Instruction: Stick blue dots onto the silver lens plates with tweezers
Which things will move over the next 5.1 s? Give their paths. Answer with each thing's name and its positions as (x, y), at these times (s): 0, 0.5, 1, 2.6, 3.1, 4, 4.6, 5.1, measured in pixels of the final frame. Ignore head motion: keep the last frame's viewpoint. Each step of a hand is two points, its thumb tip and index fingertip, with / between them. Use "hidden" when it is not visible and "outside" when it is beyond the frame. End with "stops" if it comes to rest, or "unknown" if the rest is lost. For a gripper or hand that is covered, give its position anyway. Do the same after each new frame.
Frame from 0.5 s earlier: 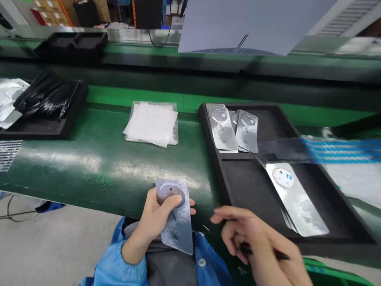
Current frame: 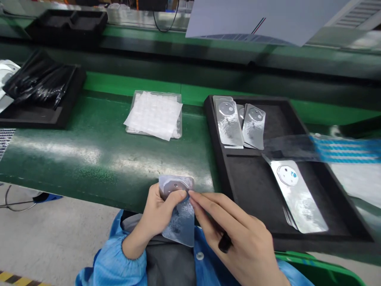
black tweezers: (221, 238) (211, 226) (203, 218) (263, 198) (168, 131) (173, 109) (174, 106) (170, 104)
silver lens plate: (178, 210) (179, 206) (177, 212) (175, 205) (144, 200) (144, 201) stops
left hand: (185, 190)/(178, 203) (190, 193)/(196, 193) (189, 193)/(193, 193) (178, 183)/(183, 178) (140, 175)/(149, 172) stops
right hand: (199, 206)/(184, 196) (196, 197)/(188, 192) (190, 194)/(188, 191) (228, 178)/(218, 166) (165, 134)/(161, 136) (165, 116)/(169, 113) (164, 116)/(169, 111) (165, 113)/(170, 106)

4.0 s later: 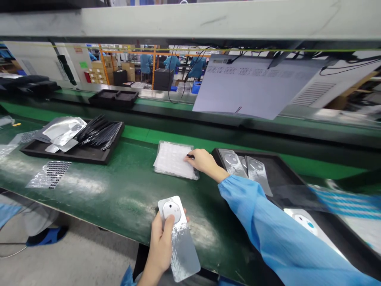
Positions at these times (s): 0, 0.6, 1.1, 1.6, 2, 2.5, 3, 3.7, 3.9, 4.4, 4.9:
black tweezers: (190, 156) (192, 154) (189, 153) (190, 153) (200, 157) (201, 223) (202, 216) (202, 223) (202, 216) (203, 211) (197, 213)
right hand: (184, 161)/(187, 159) (185, 161)/(187, 157) (186, 159)/(189, 154) (185, 158)/(188, 154) (187, 158)/(188, 157) (187, 215)/(181, 214) (183, 217)/(176, 218) (184, 215)/(178, 217) (181, 213)/(183, 221) (181, 213)/(186, 221) (179, 213)/(181, 224)

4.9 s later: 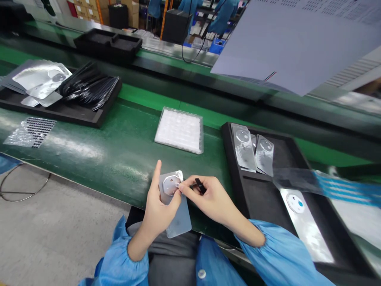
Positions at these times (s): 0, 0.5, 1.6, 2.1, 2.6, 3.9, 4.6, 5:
black tweezers: (198, 186) (196, 184) (330, 220) (333, 223) outside (264, 236) (262, 235) (265, 243)
silver lens plate: (175, 203) (175, 204) (275, 186) (309, 224) hidden hidden hidden hidden
silver lens plate: hidden hidden hidden hidden outside (229, 219) (229, 221) (227, 222)
left hand: (179, 190)/(159, 161) (177, 186)/(156, 163) (185, 187)/(175, 171) (186, 183)/(174, 175) (225, 190)/(206, 180) (237, 213)/(236, 197) (238, 213)/(228, 187) (237, 212)/(216, 182)
right hand: (178, 185)/(178, 194) (178, 186)/(182, 195) (288, 192)/(277, 208) (300, 207)/(318, 213) outside (265, 222)/(238, 205) (251, 212)/(239, 207) (248, 216)/(239, 211)

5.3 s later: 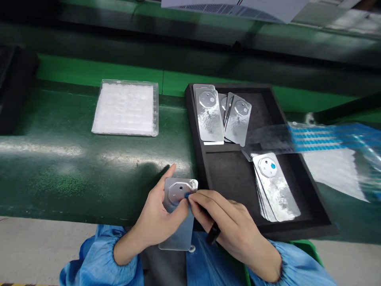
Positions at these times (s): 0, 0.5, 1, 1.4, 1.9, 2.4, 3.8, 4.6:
black tweezers: (212, 231) (256, 249) (238, 245) (216, 243) (209, 235) (211, 238) (191, 217) (185, 219)
silver lens plate: (178, 214) (178, 214) (177, 216) (180, 212) (179, 215) (176, 217) (162, 200) (160, 201)
left hand: (189, 200)/(175, 165) (191, 199)/(189, 195) (190, 196)/(187, 190) (192, 200)/(198, 192) (184, 190)/(199, 190) (181, 189)/(193, 186) (159, 187)/(159, 170) (158, 186)/(157, 172)
right hand: (196, 203)/(189, 198) (227, 210)/(211, 205) (208, 214)/(199, 210) (209, 210)/(190, 199) (207, 207)/(188, 199) (205, 209)/(189, 205) (172, 205)/(173, 193) (170, 212)/(172, 194)

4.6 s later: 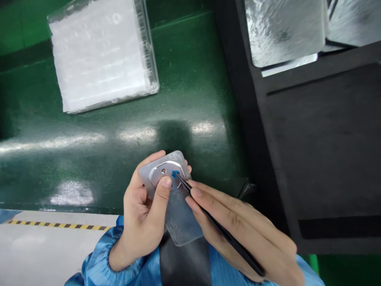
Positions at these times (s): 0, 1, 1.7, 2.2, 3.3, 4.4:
black tweezers: (221, 227) (216, 228) (219, 226) (222, 227) (206, 219) (191, 234)
silver lens plate: (173, 198) (172, 198) (171, 199) (172, 200) (174, 207) (163, 210)
left hand: (169, 175)/(164, 153) (168, 175)/(163, 155) (166, 176)/(162, 156) (165, 177)/(161, 155) (172, 182)/(169, 158) (163, 186)/(166, 160)
right hand: (193, 206)/(191, 189) (192, 209)/(187, 192) (190, 207)/(192, 193) (195, 205)/(192, 191) (205, 191)/(180, 182) (184, 196)/(171, 194)

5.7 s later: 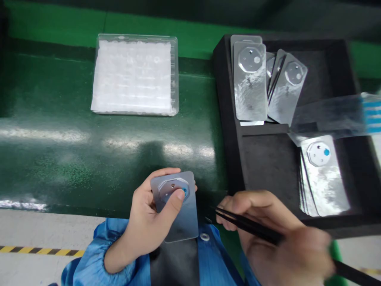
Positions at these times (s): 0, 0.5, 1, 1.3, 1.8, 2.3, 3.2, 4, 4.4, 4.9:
black tweezers: (280, 239) (253, 233) (247, 229) (246, 229) (247, 230) (246, 229) (252, 246) (224, 227) (222, 229) (221, 231)
left hand: (183, 190)/(180, 173) (186, 191)/(181, 172) (186, 191)/(183, 174) (186, 191)/(184, 174) (186, 193)/(183, 176) (188, 195)/(185, 176) (187, 192)/(186, 183) (178, 182)/(179, 168) stops
right hand: (295, 224)/(232, 213) (199, 209)/(206, 204) (199, 202)/(202, 201) (200, 203)/(204, 201) (199, 204)/(203, 202) (199, 204)/(203, 202) (203, 228)/(203, 216) (189, 207)/(189, 195) (192, 208)/(194, 196) (191, 208)/(193, 198)

